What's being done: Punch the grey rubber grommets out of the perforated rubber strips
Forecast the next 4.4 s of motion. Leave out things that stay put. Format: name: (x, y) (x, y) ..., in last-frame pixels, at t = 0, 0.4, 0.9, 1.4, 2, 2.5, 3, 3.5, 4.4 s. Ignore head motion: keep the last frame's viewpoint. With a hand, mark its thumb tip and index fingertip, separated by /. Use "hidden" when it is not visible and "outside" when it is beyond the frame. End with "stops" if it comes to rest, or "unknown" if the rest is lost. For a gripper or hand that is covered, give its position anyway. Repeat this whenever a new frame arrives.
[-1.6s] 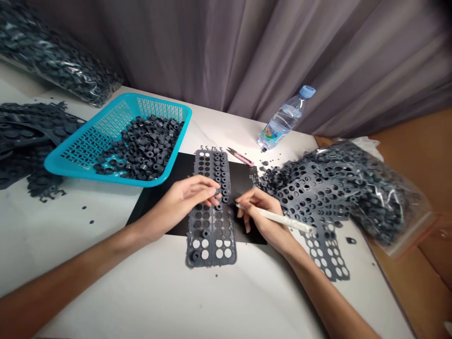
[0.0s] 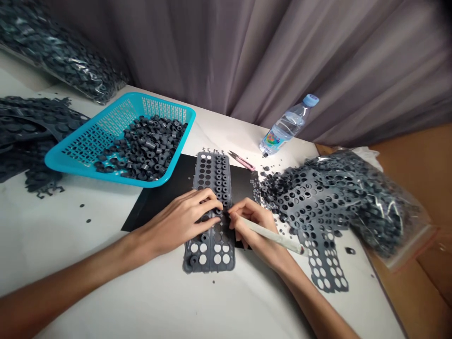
grey rubber grommet: (218, 212) (218, 212) hidden hidden hidden (218, 211) (220, 212) (212, 185) (221, 212)
left hand: (219, 217)/(223, 212) (219, 218)/(222, 212) (219, 214)/(224, 212) (218, 213)/(223, 211) (215, 209)/(223, 209) (217, 214)/(221, 210) (216, 216)/(225, 213) (213, 183)/(212, 185) (221, 210)/(232, 208)
right hand: (233, 214)/(232, 217) (230, 217)/(230, 219) (230, 217)/(230, 218) (229, 216)/(230, 218) (228, 220)/(231, 225) (230, 213)/(231, 217) (230, 218)/(231, 220) (230, 216)/(232, 218) (234, 205)/(233, 211)

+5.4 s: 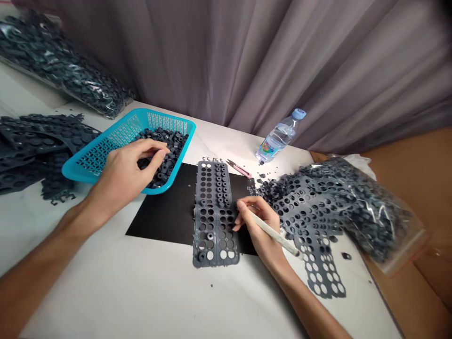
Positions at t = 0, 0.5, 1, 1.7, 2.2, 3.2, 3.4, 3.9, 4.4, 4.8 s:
grey perforated rubber strip: (214, 211) (215, 213) (213, 216) (210, 217) stops
grey rubber grommet: (227, 203) (227, 203) (227, 203) (227, 203) (227, 203) (226, 209) (225, 209) (220, 197) (223, 216) (216, 208)
left hand: (168, 152)/(171, 149) (229, 226)/(230, 204) (225, 234)/(227, 200) (221, 247)/(220, 209) (223, 218)/(228, 212) (223, 220)/(228, 211) (224, 217)/(227, 211) (217, 190)/(219, 195) (221, 211)/(227, 214) (218, 206)/(223, 207)
right hand: (241, 203)/(240, 207) (242, 206)/(239, 213) (242, 206)/(243, 204) (235, 213)/(236, 212) (234, 215)/(234, 218) (233, 214)/(233, 217) (233, 215)/(234, 219) (235, 212)/(235, 217) stops

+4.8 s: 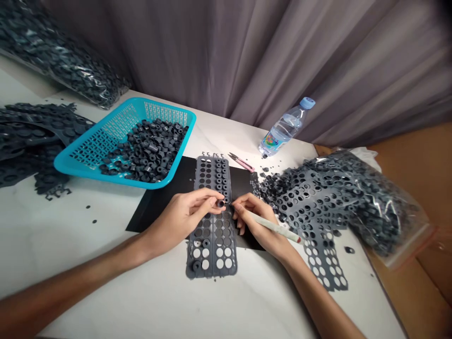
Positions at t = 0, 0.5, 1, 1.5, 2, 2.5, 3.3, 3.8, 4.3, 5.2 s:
white pen-shaped craft knife: (268, 225) (267, 227) (267, 230) (262, 227) (263, 229) (261, 230) (264, 224) stops
grey rubber grommet: hidden (220, 207) (220, 207) (220, 207) (220, 207) (220, 207) (220, 206) (219, 207) (220, 207) (223, 191)
left hand: (220, 200)/(225, 201) (169, 148)/(167, 151) (219, 214)/(223, 205) (219, 215)/(222, 207) (220, 213)/(223, 207) (220, 206)/(222, 208) (219, 211)/(222, 207) (219, 211)/(219, 210) (220, 211)/(221, 208) (223, 189)/(224, 192)
right hand: (237, 204)/(236, 208) (237, 205)/(235, 210) (234, 212)/(233, 215) (231, 212)/(230, 216) (230, 210)/(230, 216) (229, 211)/(230, 217) (232, 209)/(231, 213) (232, 211)/(232, 213) stops

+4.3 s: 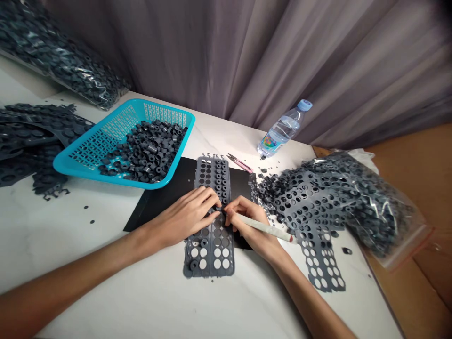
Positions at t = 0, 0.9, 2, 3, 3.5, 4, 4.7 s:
grey perforated rubber strip: (210, 216) (211, 217) (211, 217) (211, 217) (211, 217) (210, 218) (206, 227)
grey rubber grommet: (218, 208) (220, 193) (227, 216) (221, 212) hidden hidden hidden
left hand: (218, 212)/(219, 209) (221, 190)/(222, 193) (226, 220)/(230, 217) (223, 219)/(228, 209) (162, 149)/(163, 142) (219, 218)/(222, 197) (214, 227)/(217, 209)
right hand: (230, 212)/(229, 215) (230, 214)/(230, 216) (238, 202)/(236, 206) (236, 203)/(234, 208) (234, 205)/(235, 213) (233, 209)/(234, 207) (233, 217)/(232, 218)

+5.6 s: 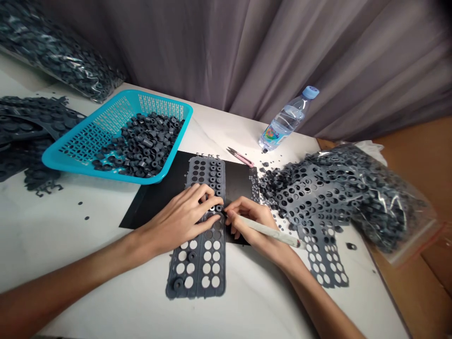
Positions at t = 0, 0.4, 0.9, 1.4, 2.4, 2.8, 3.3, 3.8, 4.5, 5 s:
grey rubber grommet: (218, 208) (218, 208) (213, 198) (208, 188) (219, 204) (218, 208) (219, 209) (216, 209) hidden hidden
left hand: (216, 214)/(221, 206) (216, 214)/(221, 207) (212, 210)/(222, 211) (207, 187)/(210, 191) (217, 201)/(231, 203) (218, 205)/(232, 207) (221, 203)/(232, 207) (218, 199)/(229, 207) (227, 208)/(230, 215) (160, 142)/(165, 140)

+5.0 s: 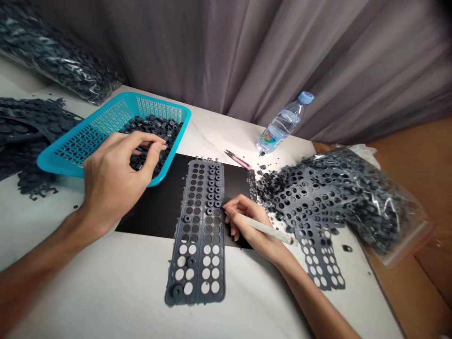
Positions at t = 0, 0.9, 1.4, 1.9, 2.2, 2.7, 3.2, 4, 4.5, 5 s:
white pen-shaped craft knife: (261, 227) (260, 227) (260, 227) (260, 231) (257, 237) (260, 230) (261, 231) (255, 232) stops
left hand: (159, 145)/(163, 143) (161, 155)/(166, 148) (156, 155)/(163, 148) (158, 156)/(158, 151) (161, 158)/(160, 156) (167, 160)/(168, 162) (163, 153)/(170, 153) (209, 224)/(212, 213) (210, 224)/(214, 212) (205, 215)/(213, 217)
right hand: (228, 207)/(228, 212) (228, 207)/(227, 212) (228, 208)/(227, 212) (228, 210)/(226, 213) (227, 215)/(224, 217) (227, 210)/(224, 213) (228, 210)/(224, 213) (220, 216)/(221, 221) stops

